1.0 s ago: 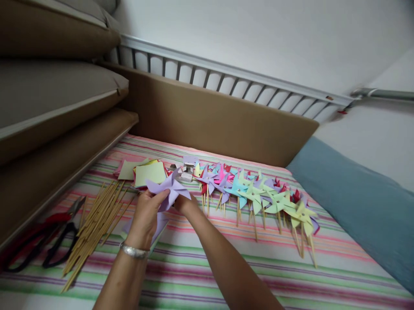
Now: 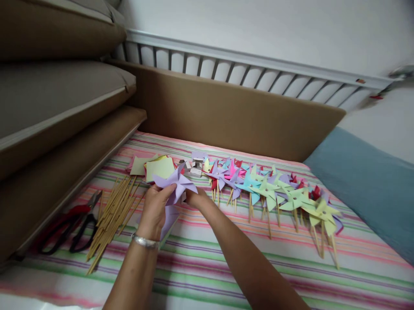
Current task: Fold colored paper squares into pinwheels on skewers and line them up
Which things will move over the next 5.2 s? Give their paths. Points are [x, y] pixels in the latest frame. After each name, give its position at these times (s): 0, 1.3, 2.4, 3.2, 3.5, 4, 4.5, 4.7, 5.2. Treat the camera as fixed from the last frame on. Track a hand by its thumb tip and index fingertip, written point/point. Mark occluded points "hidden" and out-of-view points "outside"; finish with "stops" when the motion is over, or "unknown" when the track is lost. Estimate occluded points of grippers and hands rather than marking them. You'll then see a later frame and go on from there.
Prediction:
purple paper pinwheel: [177, 183] [187, 192] [214, 206] [213, 206] [214, 206] [214, 207] [215, 211] stops
small metal thumbtack: hidden [222, 226] [219, 212] hidden hidden hidden hidden hidden hidden
left hand: [178, 183]/[174, 178] [189, 192]/[186, 189] [220, 207]/[217, 202] [220, 209]/[219, 203] [220, 209]/[219, 203] [221, 209]/[220, 203] [222, 212]/[220, 209] [224, 213]/[222, 208] [225, 214]/[222, 207]

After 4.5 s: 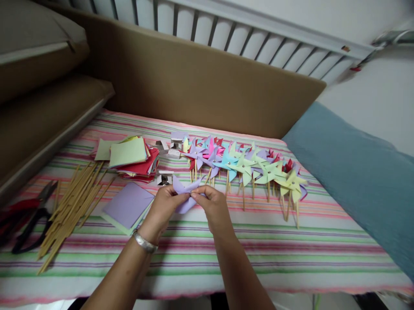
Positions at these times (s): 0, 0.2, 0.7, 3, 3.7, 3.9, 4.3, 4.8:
purple paper pinwheel: [186, 192] [188, 193] [188, 191] hidden [198, 203] [202, 205] [195, 201] [193, 200]
wooden skewer: hidden hidden hidden hidden [201, 184] [200, 185] [190, 188] [187, 186]
right hand: [193, 193]/[193, 193] [194, 192]/[193, 192] [194, 193]/[193, 191] [100, 192]/[94, 195] [205, 186]/[201, 187] [205, 188]/[200, 186] [195, 190]/[192, 190] [194, 193]/[190, 192]

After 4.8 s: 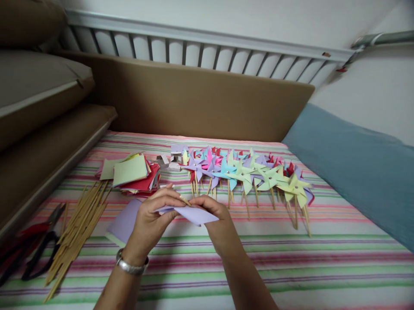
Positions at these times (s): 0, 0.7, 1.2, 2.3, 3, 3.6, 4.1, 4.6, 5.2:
purple paper pinwheel: [191, 214] [189, 217] [189, 217] [189, 215] [188, 215] [187, 214] [188, 213] [188, 212] [180, 205]
left hand: [184, 210]/[186, 207] [184, 210]/[186, 209] [183, 210]/[185, 209] [183, 208]/[185, 210] [183, 207]/[185, 210] [184, 208]/[185, 210] [182, 208]/[184, 210] [181, 206]/[181, 209] [176, 204]/[173, 201]

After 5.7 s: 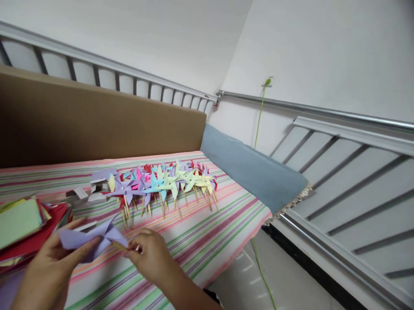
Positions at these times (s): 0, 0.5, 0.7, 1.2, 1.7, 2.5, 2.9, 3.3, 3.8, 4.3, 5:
purple paper pinwheel: [97, 239] [196, 187] [195, 185] [198, 186] stops
purple paper square: [9, 288] [9, 288] [9, 288] [9, 288] [9, 288] [9, 288] [9, 288] outside outside [71, 234] [50, 244]
wooden skewer: [120, 248] [198, 202] [197, 199] [198, 203] stops
right hand: [124, 253]/[123, 249] [198, 207]/[197, 211] [198, 201]/[199, 201] [197, 209]/[198, 208] [71, 247]/[64, 249] outside/[27, 305] outside/[22, 308] [47, 308]/outside [53, 276]/[41, 282] [121, 230]/[117, 228] [116, 236]/[106, 236]

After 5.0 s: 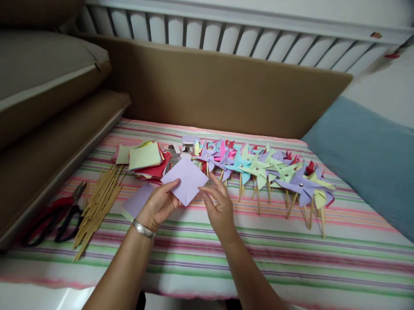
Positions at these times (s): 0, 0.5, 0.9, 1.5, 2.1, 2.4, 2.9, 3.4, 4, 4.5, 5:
purple paper square: [185, 180] [185, 180] [186, 180] [193, 187] [192, 189] [194, 194] [197, 194] [184, 187] [183, 187] [185, 187] [189, 188]
left hand: [182, 180]/[187, 173] [182, 180]/[186, 176] [188, 183]/[189, 178] [198, 190]/[197, 183] [199, 194]/[200, 186] [197, 196]/[197, 186] [200, 197]/[200, 193] [186, 186]/[185, 183] [184, 186]/[182, 185] [185, 187]/[183, 188] [191, 189]/[190, 188]
right hand: [205, 194]/[198, 189] [193, 201]/[184, 196] [193, 199]/[188, 198] [202, 192]/[200, 194] [201, 193]/[201, 195] [204, 191]/[207, 179] [201, 196]/[199, 192] [200, 195]/[199, 188] [197, 199]/[189, 197] [194, 202]/[188, 203] [196, 200]/[192, 198]

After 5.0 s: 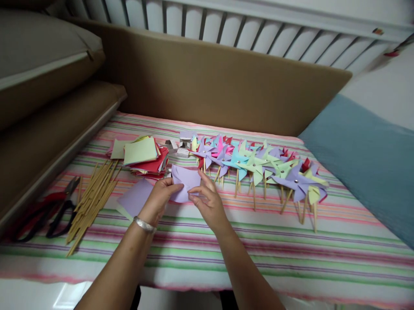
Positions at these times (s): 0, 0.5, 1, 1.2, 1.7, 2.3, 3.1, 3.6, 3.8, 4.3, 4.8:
purple paper square: [186, 183] [190, 188] [191, 187] [188, 185] [177, 182] [185, 181] [191, 184] [196, 198] [199, 204] stops
left hand: [187, 185]/[186, 184] [193, 188]/[192, 186] [193, 189]/[193, 187] [189, 186]/[188, 185] [179, 181]/[178, 180] [186, 184]/[186, 180] [192, 191]/[193, 191] [194, 201]/[192, 202] [195, 207]/[195, 208] stops
right hand: [191, 195]/[188, 193] [194, 190]/[193, 191] [195, 189]/[193, 191] [196, 190]/[193, 189] [191, 196]/[182, 193] [188, 195]/[186, 196] [194, 191]/[195, 193] [200, 194]/[203, 174] [198, 204]/[196, 178] stops

